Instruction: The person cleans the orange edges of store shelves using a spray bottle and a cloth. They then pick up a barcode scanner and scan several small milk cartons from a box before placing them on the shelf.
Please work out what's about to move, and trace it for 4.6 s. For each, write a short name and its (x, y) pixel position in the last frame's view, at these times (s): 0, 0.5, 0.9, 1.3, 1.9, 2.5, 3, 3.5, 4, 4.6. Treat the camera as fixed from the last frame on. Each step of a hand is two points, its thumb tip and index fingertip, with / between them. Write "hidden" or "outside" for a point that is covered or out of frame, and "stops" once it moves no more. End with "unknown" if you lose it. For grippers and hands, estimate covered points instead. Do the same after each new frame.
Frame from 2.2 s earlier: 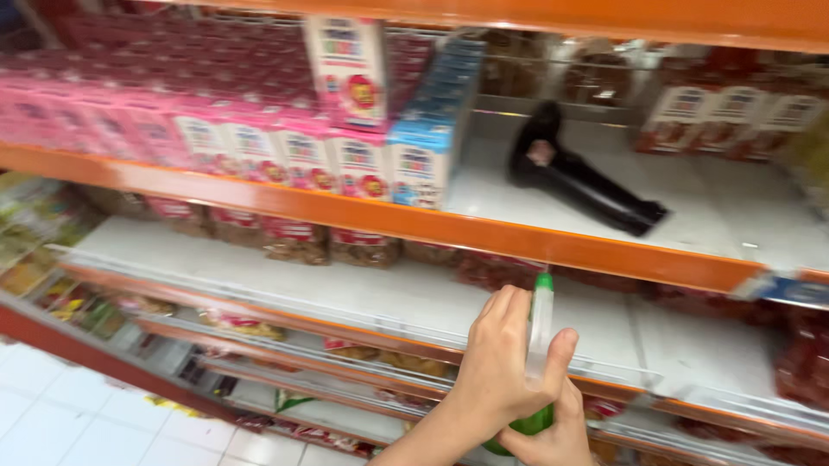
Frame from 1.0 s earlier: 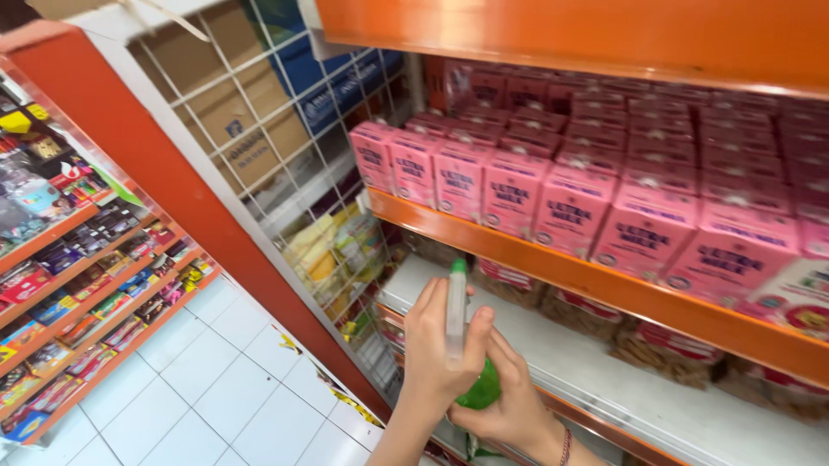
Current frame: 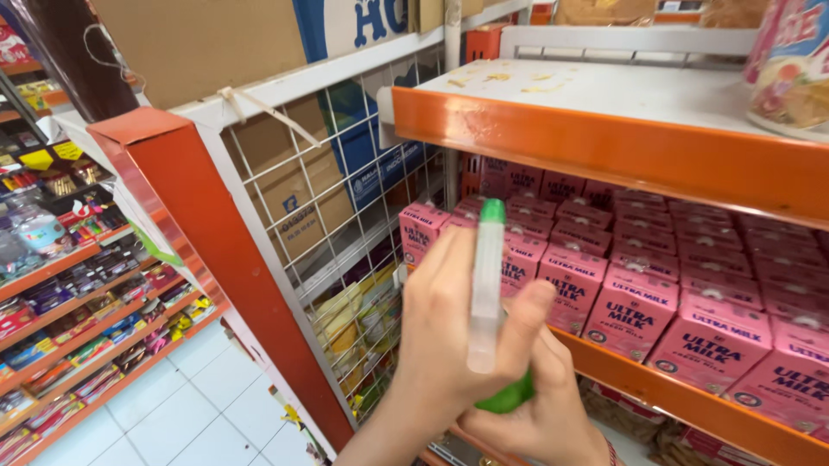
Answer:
green spray bottle: (499, 369) (727, 428) outside outside hidden outside outside outside outside outside
left hand: (544, 287)/(498, 276) outside/(753, 328) outside unknown
right hand: (453, 405)/(466, 332) (626, 432)/(658, 357) outside outside unknown

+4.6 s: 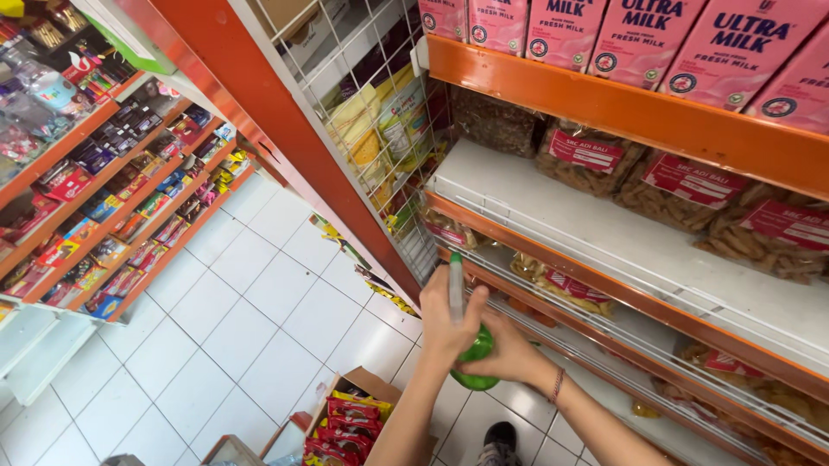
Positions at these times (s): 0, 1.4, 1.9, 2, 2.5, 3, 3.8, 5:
green spray bottle: (471, 344) hidden hidden hidden outside outside hidden hidden
right hand: (459, 369)/(455, 317) outside outside outside outside outside unknown

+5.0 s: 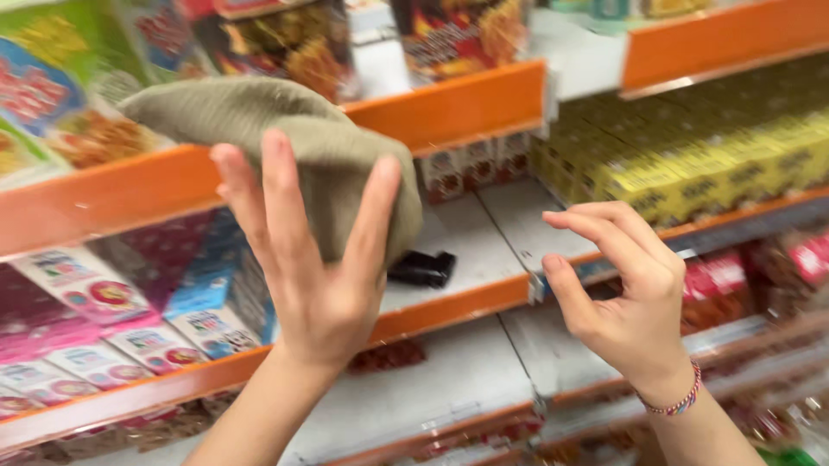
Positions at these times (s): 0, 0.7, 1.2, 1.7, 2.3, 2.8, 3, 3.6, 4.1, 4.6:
olive-green cloth: (304, 162) (524, 46) (108, 163) (207, 106) outside outside outside outside outside outside
left hand: (362, 204)/(383, 159) (524, 119)/(557, 41) (211, 217)/(156, 135) (245, 183)/(240, 111) outside outside outside outside outside outside
right hand: (554, 253)/(556, 217) (535, 155)/(585, 59) (422, 206)/(440, 104) (263, 241)/(285, 128) outside outside/(1, 215) outside/(1, 211) outside outside outside

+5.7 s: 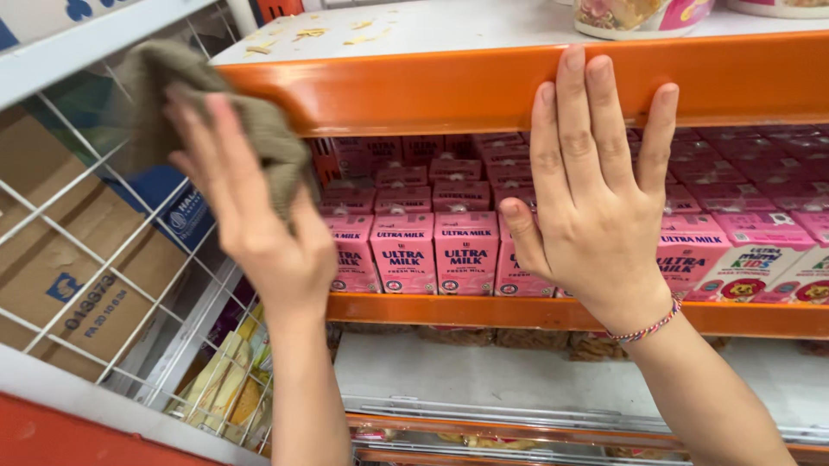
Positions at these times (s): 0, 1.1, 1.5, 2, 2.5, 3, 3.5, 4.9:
olive-green cloth: (220, 129) (250, 279) (385, 313) (302, 313) (377, 320) (491, 313) (399, 319) (755, 342)
left hand: (295, 182)/(245, 110) (282, 294)/(224, 259) (435, 341)/(423, 307) (362, 334)/(326, 306) (396, 345)/(387, 306) (508, 344)/(525, 307) (424, 342)/(426, 308) (751, 388)/(791, 371)
right hand: (507, 184)/(548, 84) (528, 307)/(562, 220) (529, 352)/(559, 301) (528, 337)/(562, 292) (529, 341)/(561, 294) (536, 342)/(554, 294) (534, 360)/(553, 318) (801, 380)/(799, 338)

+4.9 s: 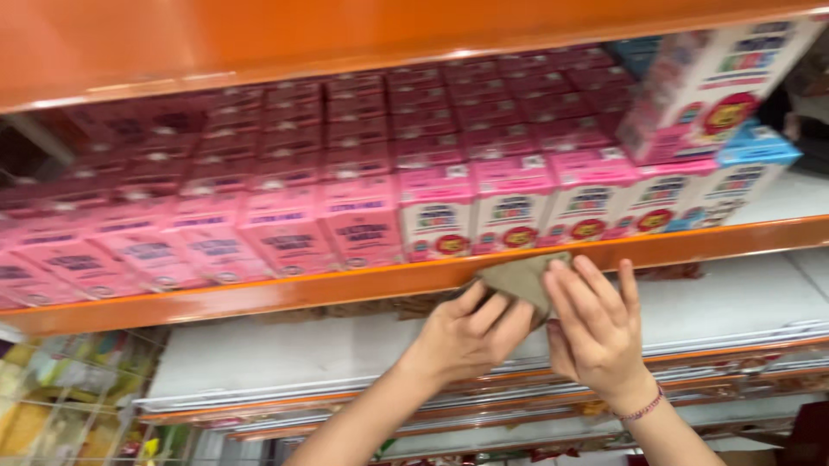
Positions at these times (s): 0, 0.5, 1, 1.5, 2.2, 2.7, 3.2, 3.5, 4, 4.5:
olive-green cloth: (521, 282) (603, 255) outside (716, 259) outside (628, 265) (480, 279) (332, 289) (136, 321) (89, 437)
left hand: (517, 326)/(544, 306) (620, 281)/(657, 249) outside (710, 286)/(756, 244) outside (630, 288)/(668, 246) (476, 298)/(501, 260) (330, 310)/(345, 271) (151, 345)/(131, 300) (117, 441)/(43, 431)
right hand: (554, 312)/(546, 275) (792, 304)/(775, 268) outside outside outside (760, 316)/(787, 254) (562, 350)/(567, 284) (386, 365)/(376, 301) (217, 400)/(212, 328) (240, 427)/(237, 363)

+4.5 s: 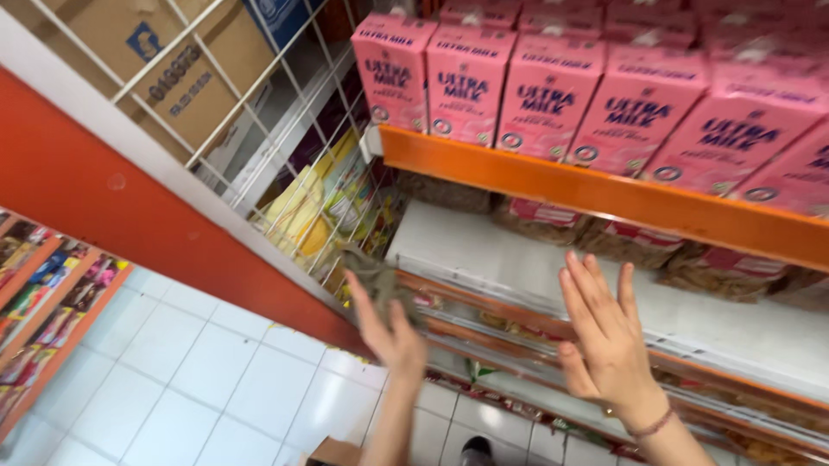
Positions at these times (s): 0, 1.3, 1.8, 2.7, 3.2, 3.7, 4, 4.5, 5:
olive-green cloth: (380, 287) (529, 325) (748, 387) outside outside outside outside (684, 343) (613, 323)
left hand: (396, 300)/(350, 268) (554, 351)/(564, 337) (748, 403)/(816, 407) outside outside outside outside (678, 353)/(707, 340) (613, 337)/(633, 318)
right hand: (561, 335)/(569, 271) (712, 400)/(706, 349) outside outside outside outside outside outside (805, 439)/(824, 391)

